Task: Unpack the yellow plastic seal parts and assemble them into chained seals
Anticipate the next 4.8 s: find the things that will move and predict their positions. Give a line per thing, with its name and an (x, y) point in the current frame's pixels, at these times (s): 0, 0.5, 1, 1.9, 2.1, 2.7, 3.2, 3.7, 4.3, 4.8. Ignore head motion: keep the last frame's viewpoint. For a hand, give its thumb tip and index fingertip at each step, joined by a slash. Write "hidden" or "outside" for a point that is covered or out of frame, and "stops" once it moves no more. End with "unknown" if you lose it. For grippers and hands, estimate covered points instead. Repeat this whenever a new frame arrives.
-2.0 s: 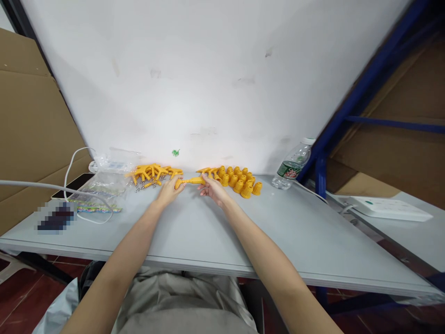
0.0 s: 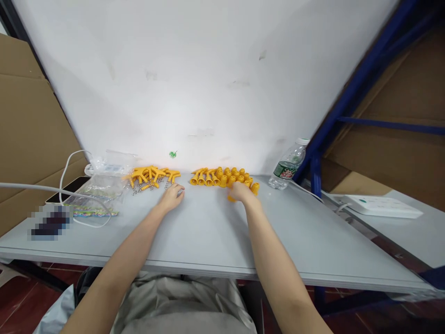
yellow bell-shaped plastic sleeve: (232, 195) (199, 190) (199, 191) (197, 188) (196, 187) (196, 182) (197, 183) (199, 183) (199, 183) (197, 180)
yellow T-handle with metal spiral: (165, 173) (165, 173) (166, 175) (168, 181) (166, 181) (176, 180) (178, 184) stops
left hand: (182, 192)/(186, 191) (173, 184)/(175, 181) unknown
right hand: (229, 193)/(227, 191) (195, 195)/(198, 194) (195, 195)/(197, 194) (199, 192)/(197, 185) (199, 191)/(196, 184) (195, 184)/(196, 176) (198, 186)/(198, 180) (203, 174)/(209, 189) (202, 174)/(207, 189) (200, 182)/(200, 177)

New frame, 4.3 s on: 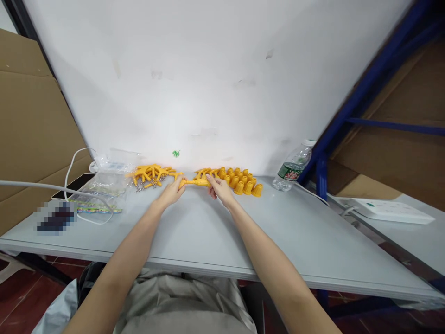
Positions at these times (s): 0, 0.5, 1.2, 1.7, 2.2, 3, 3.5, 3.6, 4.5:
yellow bell-shaped plastic sleeve: (202, 182) (200, 180) (200, 180) (201, 181) (200, 181) (190, 177) stops
yellow T-handle with metal spiral: (183, 183) (181, 182) (181, 182) (182, 181) (182, 181) (189, 167) (192, 173) stops
right hand: (206, 174)/(210, 189) (203, 181)/(203, 176) (204, 179)/(204, 179) (205, 173)/(207, 184) (204, 172)/(204, 180) (191, 180)/(187, 175) (190, 179)/(187, 177) (190, 180)/(188, 177) (192, 176)/(194, 174)

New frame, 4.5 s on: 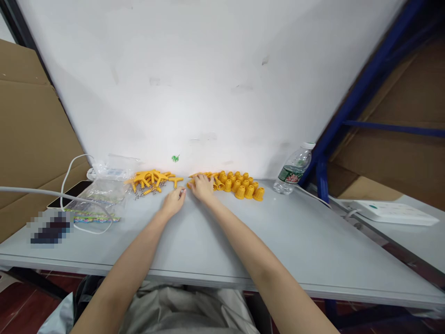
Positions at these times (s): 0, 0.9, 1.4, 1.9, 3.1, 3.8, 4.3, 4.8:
yellow bell-shaped plastic sleeve: (235, 186) (236, 186) (236, 185) (230, 189) (209, 190) (205, 189) (202, 189) (199, 188)
yellow T-handle with metal spiral: (176, 180) (176, 180) (176, 180) (176, 180) (177, 178) (175, 191) (181, 190) (179, 186)
left hand: (184, 191)/(186, 191) (184, 195)/(187, 197) (184, 195)/(187, 198) (184, 196)/(187, 199) (178, 179)/(179, 178) (176, 191)/(176, 189) (183, 193)/(184, 186) (180, 188)/(183, 184)
right hand: (192, 181)/(193, 179) (239, 188)/(237, 183) (240, 188)/(241, 184) (230, 190)/(231, 186) (212, 194)/(208, 186) (208, 192)/(206, 184) (205, 192)/(202, 183) (202, 187)/(205, 193)

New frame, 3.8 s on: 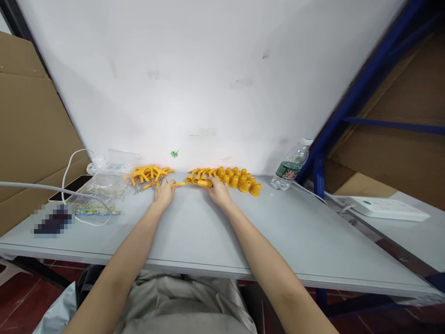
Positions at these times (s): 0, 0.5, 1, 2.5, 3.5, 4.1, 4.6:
right hand: (206, 187)/(204, 179) (203, 187)/(201, 178) (201, 182)/(203, 188) stops

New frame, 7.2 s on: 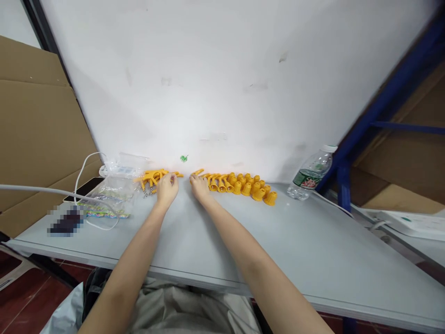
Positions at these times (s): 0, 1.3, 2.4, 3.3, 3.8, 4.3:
yellow bell-shaped plastic sleeve: (270, 199) (270, 199) hidden hidden (256, 204) (223, 197)
left hand: (174, 177)/(177, 179) (168, 179)/(171, 179) (170, 182)/(173, 180) (165, 180)/(169, 179) (162, 183)/(166, 177) (178, 170)/(176, 170)
right hand: (195, 182)/(190, 180) (192, 180)/(192, 172) (262, 190)/(260, 190) (263, 192)/(262, 188) (255, 201)/(252, 198) (222, 195)/(221, 193)

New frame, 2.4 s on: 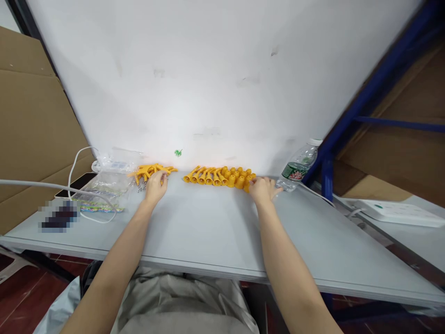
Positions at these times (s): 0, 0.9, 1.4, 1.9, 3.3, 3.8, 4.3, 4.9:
yellow bell-shaped plastic sleeve: hidden hidden (247, 197) (216, 190) (201, 184) (200, 184) (202, 180) (204, 179)
yellow T-handle with metal spiral: (170, 171) (170, 171) (170, 171) (169, 169) (168, 177) (168, 177) (181, 175) (183, 178)
left hand: (164, 176)/(168, 175) (159, 175)/(163, 173) (157, 178)/(161, 172) (173, 165)/(171, 164) (157, 170)/(162, 167) (157, 171)/(163, 167) (186, 172)/(181, 164) (191, 180)/(190, 177)
right hand: (253, 182)/(251, 182) (254, 185)/(253, 180) (246, 193)/(244, 190) (215, 188)/(214, 187) (202, 188)/(199, 182) (201, 188)/(198, 180) (203, 183)/(200, 175) (206, 182)/(208, 176)

